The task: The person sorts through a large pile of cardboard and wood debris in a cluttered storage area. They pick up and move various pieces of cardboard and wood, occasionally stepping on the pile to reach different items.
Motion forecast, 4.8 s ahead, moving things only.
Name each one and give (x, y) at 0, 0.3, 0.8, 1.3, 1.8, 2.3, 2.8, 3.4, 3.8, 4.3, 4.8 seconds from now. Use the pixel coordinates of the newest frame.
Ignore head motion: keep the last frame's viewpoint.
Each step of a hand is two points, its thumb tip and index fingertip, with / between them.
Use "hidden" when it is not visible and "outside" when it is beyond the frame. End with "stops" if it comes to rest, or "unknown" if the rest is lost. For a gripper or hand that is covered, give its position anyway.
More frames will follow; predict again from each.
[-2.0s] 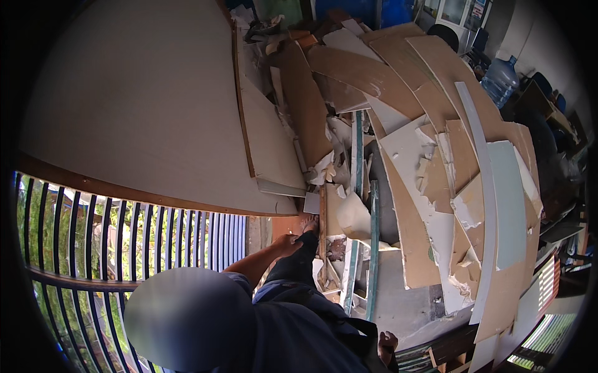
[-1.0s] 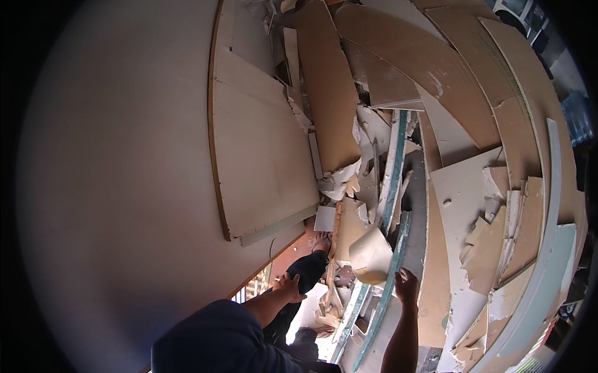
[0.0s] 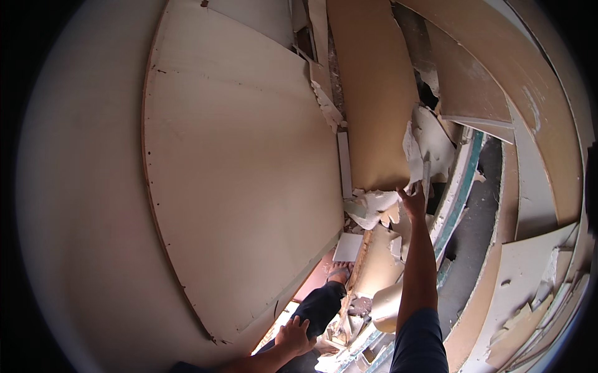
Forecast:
long broken drywall sheet, grey-green with brown back: (374, 93) (369, 83) (341, 94) (391, 238) (363, 327) (390, 332) (553, 319) (550, 306) stops
left hand: (316, 338)/(306, 319) (312, 333)/(302, 318) (312, 337)/(303, 319) (320, 308)/(312, 301) (360, 336)/(363, 327) outside unknown
right hand: (396, 187)/(419, 178) (386, 180)/(397, 179) (346, 233)/(353, 236) outside outside outside unknown

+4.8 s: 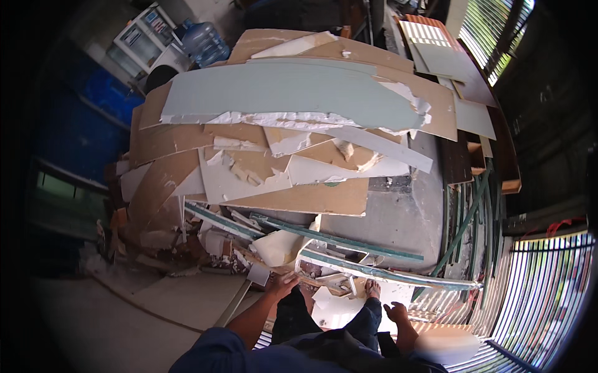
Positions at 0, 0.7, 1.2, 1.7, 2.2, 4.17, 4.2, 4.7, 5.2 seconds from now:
smaller cream plywood panel with wooden strip: (182, 298) (182, 298) (182, 298) (182, 298) (182, 298) (146, 328) (146, 328) (149, 317) hidden
large white plywood panel with brown wooden border: (117, 331) (117, 331) (117, 331) (117, 331) (117, 331) outside outside outside (95, 321)
left hand: (297, 292)/(300, 276) (281, 310)/(274, 313) (286, 303)/(280, 307) (280, 302)/(274, 307) (275, 299)/(274, 305) outside outside outside (189, 370)/outside
right hand: (383, 307)/(392, 304) (287, 219)/(287, 202) (242, 174)/(234, 159) (238, 159)/(232, 145) (241, 156)/(235, 143) (203, 312)/(195, 300) (202, 310)/(195, 299) (203, 303)/(197, 294) (203, 320)/(194, 310)

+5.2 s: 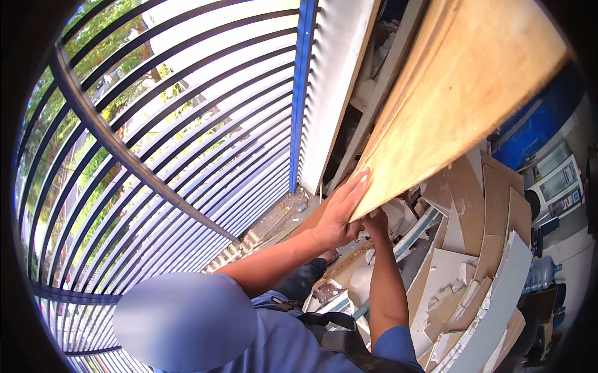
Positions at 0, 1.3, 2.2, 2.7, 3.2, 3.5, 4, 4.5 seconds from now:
smaller cream plywood panel with wooden strip: hidden hidden hidden (376, 163) (376, 163) (376, 163) (380, 161) (388, 155)
large white plywood panel with brown wooden border: (453, 98) (445, 160) (410, 166) (361, 84) (347, 30) (365, 56) (358, 70) (353, 72)
left hand: (359, 210)/(368, 179) (171, 176)/(144, 170) (203, 216)/(183, 201) (323, 269)/(304, 154) (401, 149)/(383, 147) (376, 145)/(351, 119) (239, 150)/(261, 122) (204, 166)/(230, 129)
right hand: (363, 209)/(373, 200) (348, 222)/(354, 216) (349, 218)/(355, 213) (329, 213)/(348, 196) (318, 225)/(343, 199) (338, 224)/(344, 220) (345, 185)/(360, 188) (361, 190)/(377, 184)

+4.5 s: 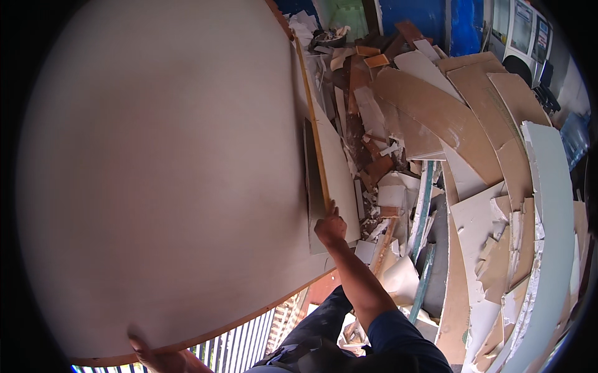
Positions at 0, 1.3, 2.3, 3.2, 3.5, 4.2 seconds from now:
smaller cream plywood panel with wooden strip: (330, 159) (507, 271) outside hidden hidden hidden
large white plywood panel with brown wooden border: (178, 168) (141, 239) outside hidden hidden hidden
left hand: (130, 344)/(127, 316) (136, 314)/(124, 291) outside unknown

